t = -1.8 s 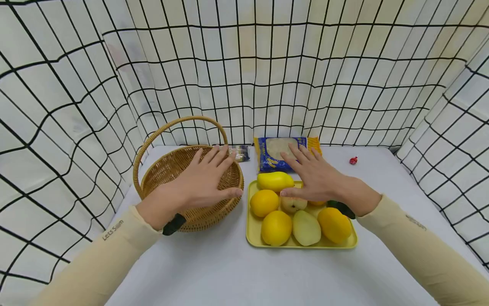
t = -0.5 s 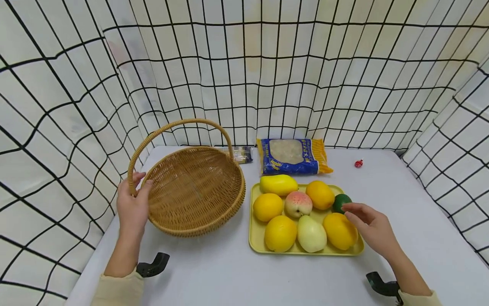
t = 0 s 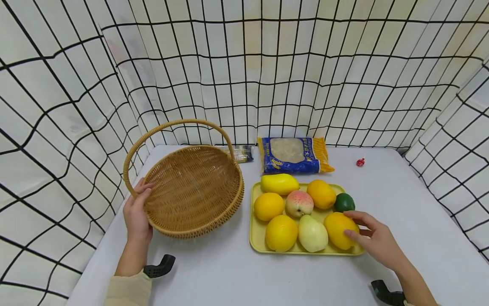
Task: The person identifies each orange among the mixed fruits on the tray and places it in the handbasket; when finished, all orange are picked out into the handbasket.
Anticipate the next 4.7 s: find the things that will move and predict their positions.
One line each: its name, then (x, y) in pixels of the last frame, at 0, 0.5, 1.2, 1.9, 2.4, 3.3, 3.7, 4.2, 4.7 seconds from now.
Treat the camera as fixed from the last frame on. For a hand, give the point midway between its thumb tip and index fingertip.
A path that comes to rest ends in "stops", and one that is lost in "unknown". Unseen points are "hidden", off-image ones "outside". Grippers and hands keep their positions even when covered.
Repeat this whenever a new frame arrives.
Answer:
orange: (341, 230) (342, 230) (349, 220) (318, 192) (298, 178) (244, 178) (233, 178) (214, 185) (199, 196)
left hand: (143, 184) (145, 189) (145, 191) (144, 191) (142, 192) (141, 195) stops
right hand: (333, 221) (331, 227) (338, 214) (309, 187) (292, 173) (237, 172) (225, 174) (205, 181) (189, 192)

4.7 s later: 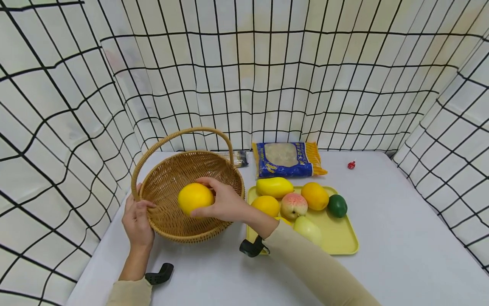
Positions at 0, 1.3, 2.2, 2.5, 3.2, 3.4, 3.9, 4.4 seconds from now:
orange: (196, 200) (190, 219) (201, 211) stops
right hand: (186, 196) (182, 212) (191, 202) (199, 202) (241, 194) (253, 188) (288, 172) (304, 178)

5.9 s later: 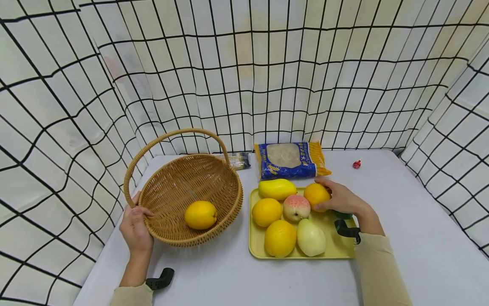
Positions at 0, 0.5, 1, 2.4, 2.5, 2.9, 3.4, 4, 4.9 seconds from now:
orange: (317, 196) (318, 188) (314, 174) (258, 182) (253, 185) (238, 188) (216, 194) (198, 219) (195, 231)
right hand: (304, 191) (306, 183) (305, 168) (251, 177) (246, 179) (230, 184) (207, 189) (185, 214) (182, 228)

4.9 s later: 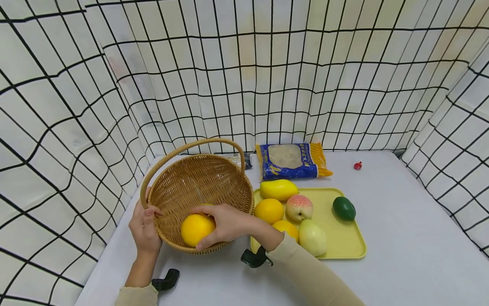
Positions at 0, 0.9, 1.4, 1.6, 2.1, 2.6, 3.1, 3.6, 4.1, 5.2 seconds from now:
orange: (198, 230) (198, 218) stops
orange: (287, 229) (287, 229) (287, 229) (287, 229) (287, 229) (287, 229) (287, 229) (281, 238) (284, 239) (285, 236)
right hand: (185, 227) (191, 216) (220, 202) (234, 194) (262, 184) (260, 196) (266, 222) (270, 231) stops

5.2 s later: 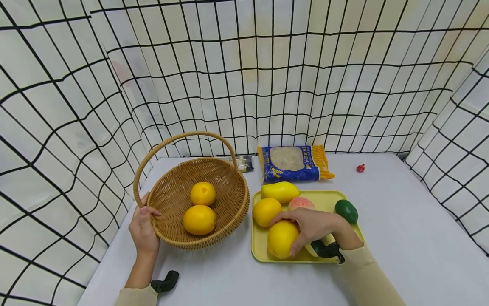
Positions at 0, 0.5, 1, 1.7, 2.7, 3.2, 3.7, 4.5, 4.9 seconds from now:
orange: (283, 239) (277, 208) (271, 195) (251, 188) (219, 195) (211, 200) (211, 207) (222, 215) (222, 215)
right hand: (270, 237) (268, 203) (264, 190) (242, 182) (207, 190) (200, 195) (199, 201) (207, 195) (232, 188)

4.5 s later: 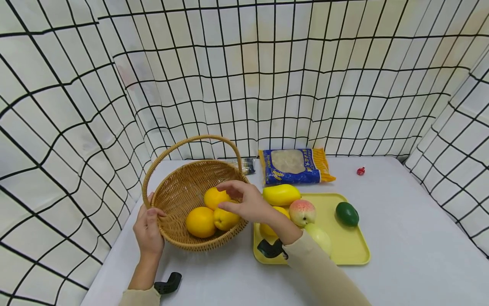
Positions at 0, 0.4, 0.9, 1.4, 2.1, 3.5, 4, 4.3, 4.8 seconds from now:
orange: (270, 227) (270, 227) (270, 227) (270, 227) (274, 222) (266, 196) (243, 201) (223, 207) (198, 223)
right hand: (210, 196) (234, 190) (257, 197) (265, 206) (261, 217) (256, 190) (236, 194) (216, 199) (190, 217)

